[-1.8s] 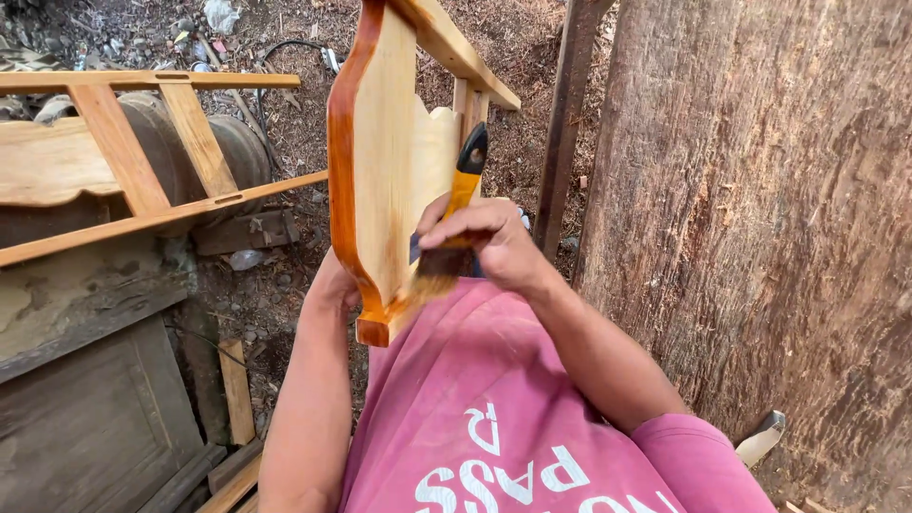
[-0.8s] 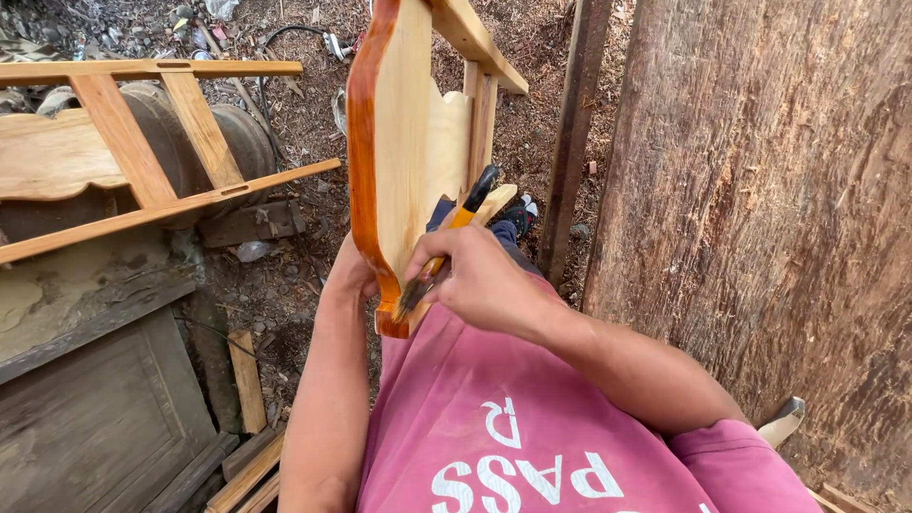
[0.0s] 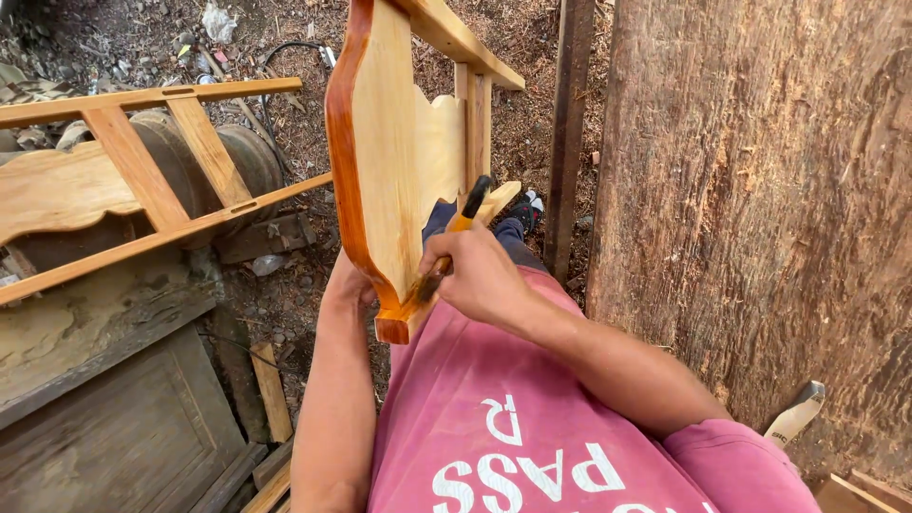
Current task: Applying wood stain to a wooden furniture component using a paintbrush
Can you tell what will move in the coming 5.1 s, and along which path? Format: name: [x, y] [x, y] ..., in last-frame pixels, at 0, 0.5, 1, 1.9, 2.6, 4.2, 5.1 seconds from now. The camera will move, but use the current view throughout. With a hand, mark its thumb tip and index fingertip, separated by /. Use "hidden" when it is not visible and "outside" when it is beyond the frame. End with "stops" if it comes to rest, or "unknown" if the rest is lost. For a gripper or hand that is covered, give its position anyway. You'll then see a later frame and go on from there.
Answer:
wooden chair back frame: [420, 164] [419, 160] [419, 160] [419, 161] [465, 148] [482, 156] [478, 140]
paintbrush with yellow and black handle: [450, 239] [488, 220] [500, 117] [478, 67] [642, 193] hidden [506, 424]
left hand: [400, 244]/[400, 230] [406, 235]/[406, 222] [394, 221]/[396, 201] [401, 206]/[407, 189] [445, 188]/[451, 174] [482, 113]/[506, 162] [400, 92]/[428, 120]
right hand: [449, 276]/[419, 276] [481, 256]/[459, 249] [511, 196]/[478, 101] [461, 98]/[437, 73] [642, 217]/[634, 188] unknown

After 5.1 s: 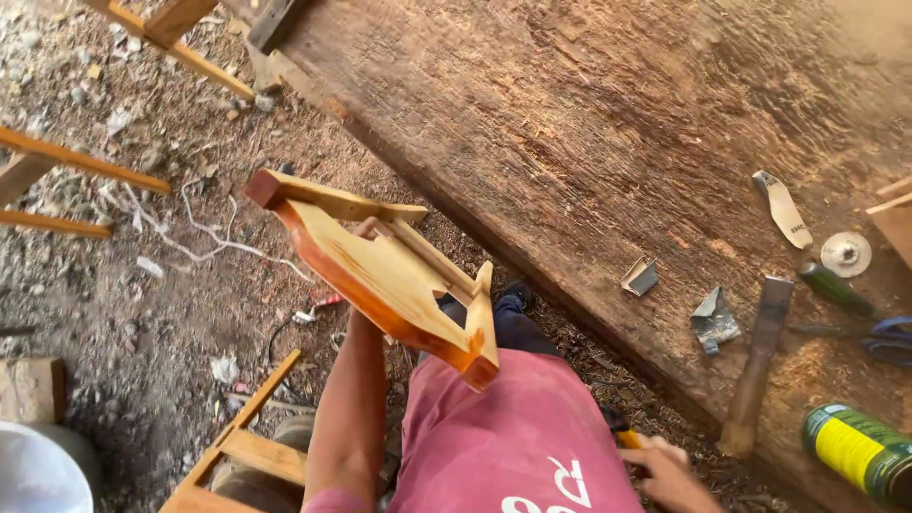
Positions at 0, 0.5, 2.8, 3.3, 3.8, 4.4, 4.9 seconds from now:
wooden chair back frame: [392, 278] [416, 225] outside [584, 64] [577, 56] [604, 87] [750, 210]
paintbrush with yellow and black handle: [627, 439] [658, 490] [380, 146] [413, 161] [438, 172] [579, 475] outside
left hand: [320, 301]/[355, 298] [355, 229]/[386, 240] outside [757, 132]/[687, 110] [701, 179]/[651, 146] [656, 131]/[651, 138] [782, 409]/[852, 365]
right hand: [639, 479]/[608, 459] outside/[625, 495] [345, 156]/[339, 158] unknown

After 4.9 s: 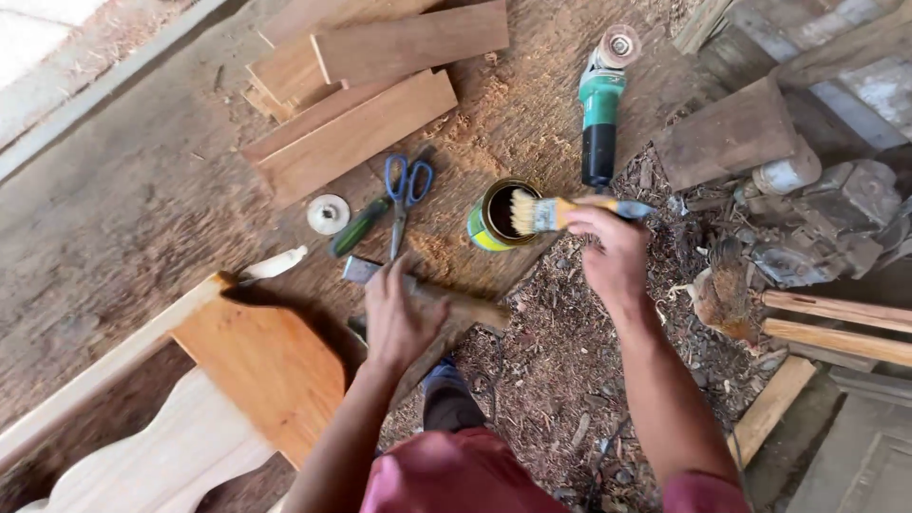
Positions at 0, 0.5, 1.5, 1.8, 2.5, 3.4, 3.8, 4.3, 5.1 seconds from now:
wooden chair back frame: [178, 427] [178, 427] [178, 427] [178, 427] [178, 427] [178, 427] outside outside outside
paintbrush with yellow and black handle: [573, 214] [539, 198] [542, 234] [560, 240] [574, 164] [640, 214] [474, 340] outside [159, 457]
left hand: [449, 306]/[406, 253] [535, 251]/[483, 186] [538, 248]/[477, 188] [537, 250]/[476, 187] [536, 249]/[482, 191] [510, 287]/[458, 227] [290, 446]/[237, 412] outside outside
right hand: [593, 244]/[562, 212] [552, 216]/[526, 215] [557, 239]/[552, 260] [580, 244]/[567, 264] [579, 181]/[565, 168] [687, 215]/[682, 217] [496, 380]/[465, 302] outside/[194, 512] [158, 458]/[144, 466]

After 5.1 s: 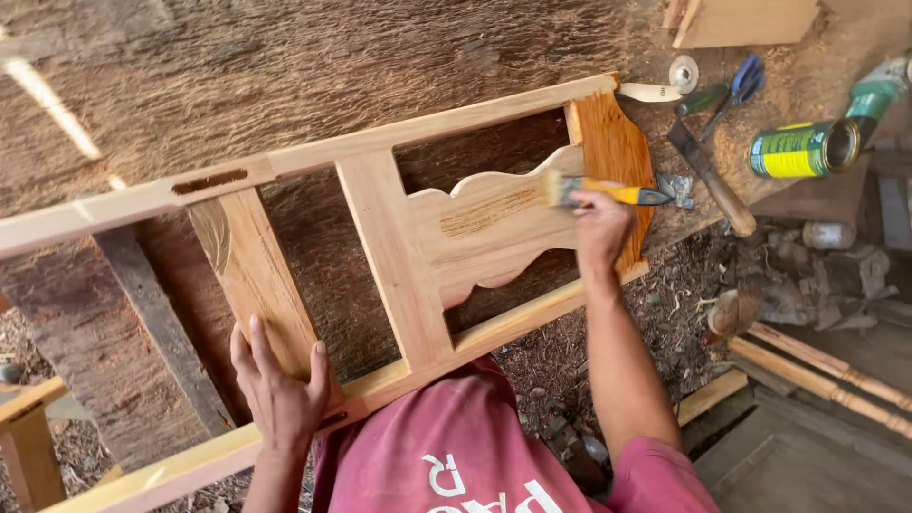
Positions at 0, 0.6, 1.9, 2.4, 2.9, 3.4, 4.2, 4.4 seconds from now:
wooden chair back frame: [442, 242] [424, 227] [402, 225] [400, 226] [398, 229] [401, 201] [420, 214] [419, 213]
paintbrush with yellow and black handle: [601, 192] [593, 184] [473, 208] [473, 198] [440, 122] [410, 110] [398, 122] [417, 116]
right hand: [584, 194]/[572, 196] [582, 194]/[571, 188] [470, 233]/[441, 221] [469, 205]/[447, 211] [451, 146]/[430, 163] [422, 136]/[429, 147] [426, 136]/[429, 132] [446, 133]/[445, 128]

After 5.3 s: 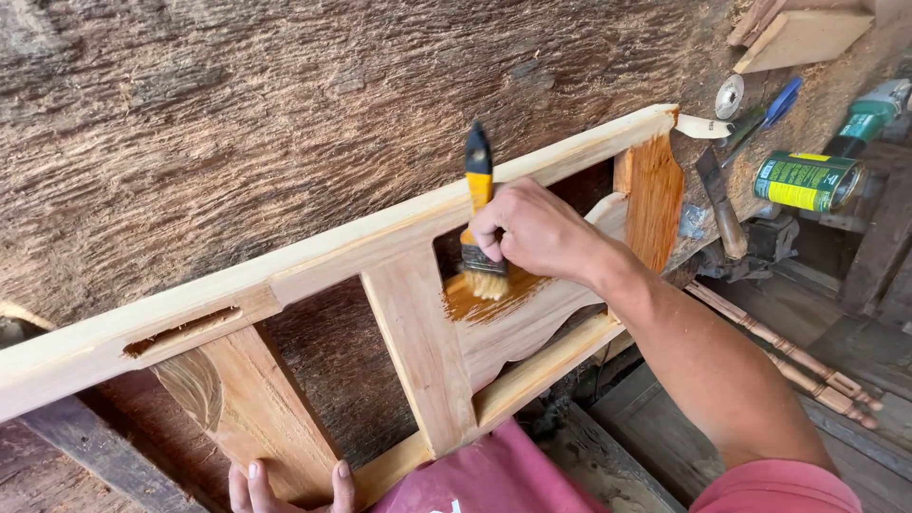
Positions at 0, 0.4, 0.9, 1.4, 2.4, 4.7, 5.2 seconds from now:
paintbrush with yellow and black handle: [482, 211] [524, 192] [497, 203] [491, 207] [564, 183] [638, 155] [612, 173]
right hand: [508, 233]/[498, 261] [513, 226]/[517, 233] [490, 249]/[491, 264] [488, 242]/[485, 266] [546, 211]/[526, 221] [633, 163]/[613, 166] [608, 198]/[586, 207]

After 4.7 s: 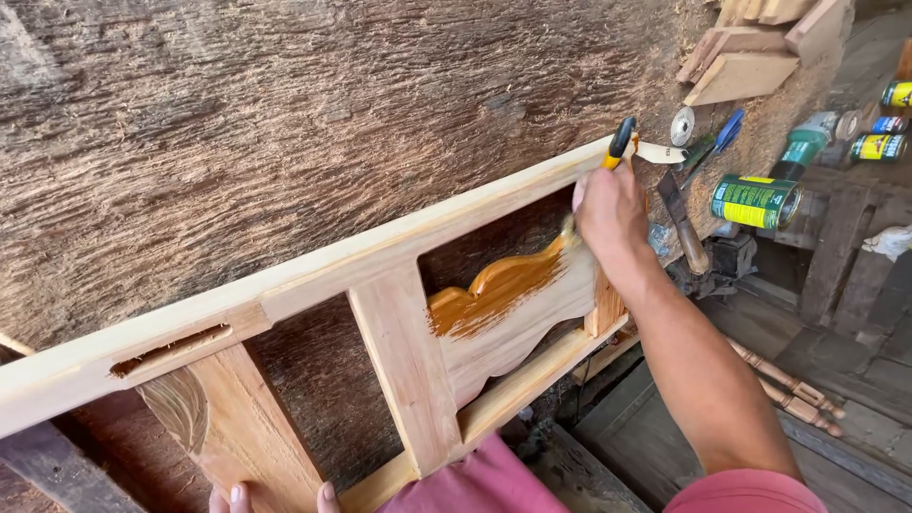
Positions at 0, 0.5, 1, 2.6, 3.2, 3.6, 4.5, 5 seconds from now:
paintbrush with yellow and black handle: [601, 178] [580, 195] [596, 176] [614, 180] [630, 250] [623, 259] [594, 274] [577, 234]
right hand: [598, 185]/[580, 188] [578, 218]/[558, 227] [599, 190]/[595, 188] [616, 203]/[619, 229] [619, 252]/[604, 258] [617, 257]/[602, 270] [582, 273]/[580, 292] [573, 249]/[575, 274]

